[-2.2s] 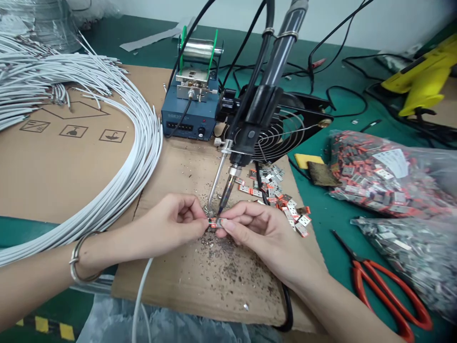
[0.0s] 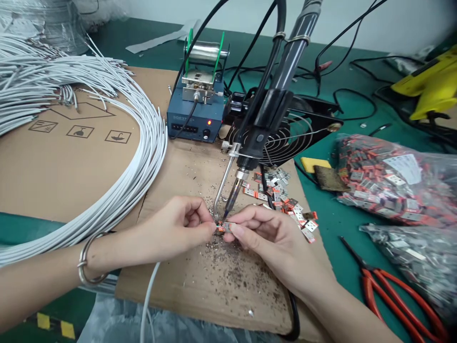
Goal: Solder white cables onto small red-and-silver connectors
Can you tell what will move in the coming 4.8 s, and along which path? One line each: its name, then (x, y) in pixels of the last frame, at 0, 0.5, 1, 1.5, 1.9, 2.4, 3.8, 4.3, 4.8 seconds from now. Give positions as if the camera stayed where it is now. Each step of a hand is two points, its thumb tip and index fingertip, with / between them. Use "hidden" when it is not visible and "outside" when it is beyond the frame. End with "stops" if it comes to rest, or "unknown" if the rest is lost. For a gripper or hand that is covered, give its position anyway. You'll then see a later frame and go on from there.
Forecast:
white cable: (154, 274) (153, 276) (153, 274) (163, 281) outside outside (150, 279) stops
red-and-silver connector: (224, 227) (225, 227) (224, 226) (226, 237) (245, 293) (238, 300) (227, 227) (226, 227) (223, 226)
left hand: (215, 231)/(210, 232) (217, 230)/(210, 232) (213, 228)/(208, 231) (219, 240)/(212, 245) (238, 313)/(223, 305) (227, 305)/(214, 309) (212, 231)/(207, 238) (212, 231)/(207, 238) (207, 231)/(206, 239)
right hand: (227, 228)/(225, 226) (227, 227)/(226, 225) (225, 228)/(227, 224) (230, 238)/(230, 236) (246, 289)/(247, 289) (236, 307)/(240, 297) (228, 226)/(223, 223) stops

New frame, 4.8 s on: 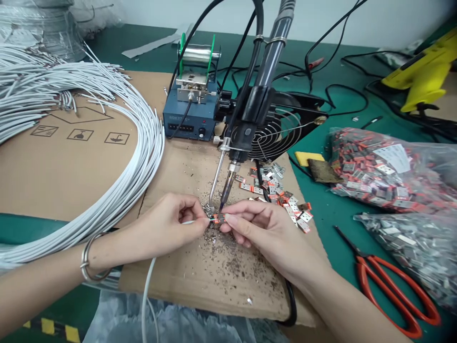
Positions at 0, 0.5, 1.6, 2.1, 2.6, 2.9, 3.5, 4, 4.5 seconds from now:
white cable: (150, 272) (149, 271) (149, 290) (188, 325) outside outside outside outside outside
red-and-silver connector: (219, 218) (220, 218) (224, 233) (245, 318) outside outside outside outside outside
left hand: (205, 224)/(204, 232) (204, 222)/(205, 231) (207, 237)/(206, 246) (214, 317)/(213, 335) outside outside outside outside outside
right hand: (222, 218)/(219, 214) (223, 217)/(220, 213) (227, 233)/(224, 231) (245, 322)/(243, 320) outside outside outside outside outside

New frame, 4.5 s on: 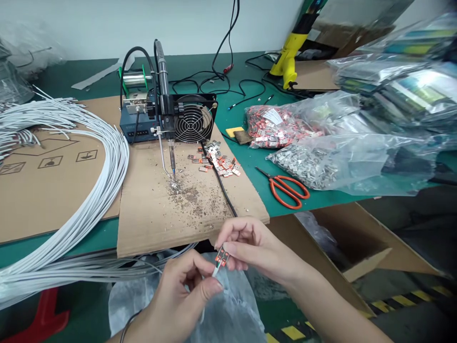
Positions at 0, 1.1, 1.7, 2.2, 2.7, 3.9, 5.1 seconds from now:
white cable: (211, 280) (140, 266) (133, 269) (133, 272) (137, 271) (152, 242) (127, 230)
red-and-silver connector: (223, 256) (142, 233) (126, 238) (124, 241) (130, 239) (174, 224) (180, 192)
dirty brown sponge: (243, 136) (238, 129) (189, 183) (189, 188) (190, 182) (226, 134) hidden
left hand: (222, 278)/(214, 284) (141, 251)/(138, 261) (126, 253)/(126, 264) (122, 256)/(124, 268) (128, 254)/(129, 266) (160, 233)/(164, 244) (172, 193)/(171, 203)
right hand: (219, 245)/(216, 247) (233, 129)/(236, 127) (183, 180)/(189, 182) (184, 183)/(184, 184) (187, 182)/(185, 181) (232, 147)/(231, 142) unknown

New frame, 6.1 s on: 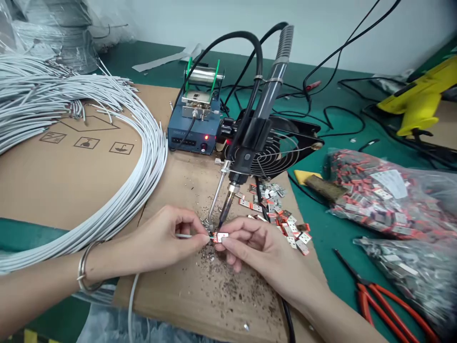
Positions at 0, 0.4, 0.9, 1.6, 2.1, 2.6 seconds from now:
white cable: (135, 284) (136, 284) (136, 283) (137, 282) (136, 284) (150, 337)
red-and-silver connector: (221, 237) (222, 236) (222, 237) (220, 235) (221, 236) (235, 278)
left hand: (208, 237)/(206, 247) (209, 236)/(208, 246) (210, 236)/(208, 246) (205, 236)/(206, 246) (203, 236)/(205, 246) (222, 282)/(212, 289)
right hand: (220, 240)/(219, 236) (220, 239)/(219, 235) (220, 238)/(219, 232) (220, 239)/(220, 234) (219, 239)/(219, 235) (233, 283)/(234, 276)

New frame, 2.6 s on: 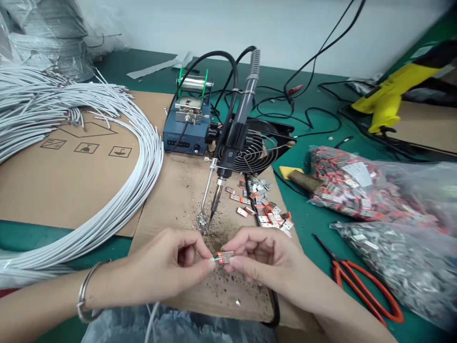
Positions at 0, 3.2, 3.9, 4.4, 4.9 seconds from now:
dirty brown sponge: (304, 181) (299, 174) (223, 231) (221, 231) (225, 237)
left hand: (215, 262)/(208, 270) (78, 242)/(76, 236) (78, 240)/(81, 233) stops
right hand: (223, 260)/(224, 255) (290, 171)/(293, 174) (223, 228)/(227, 232) (221, 227)/(220, 228) (226, 232)/(228, 238)

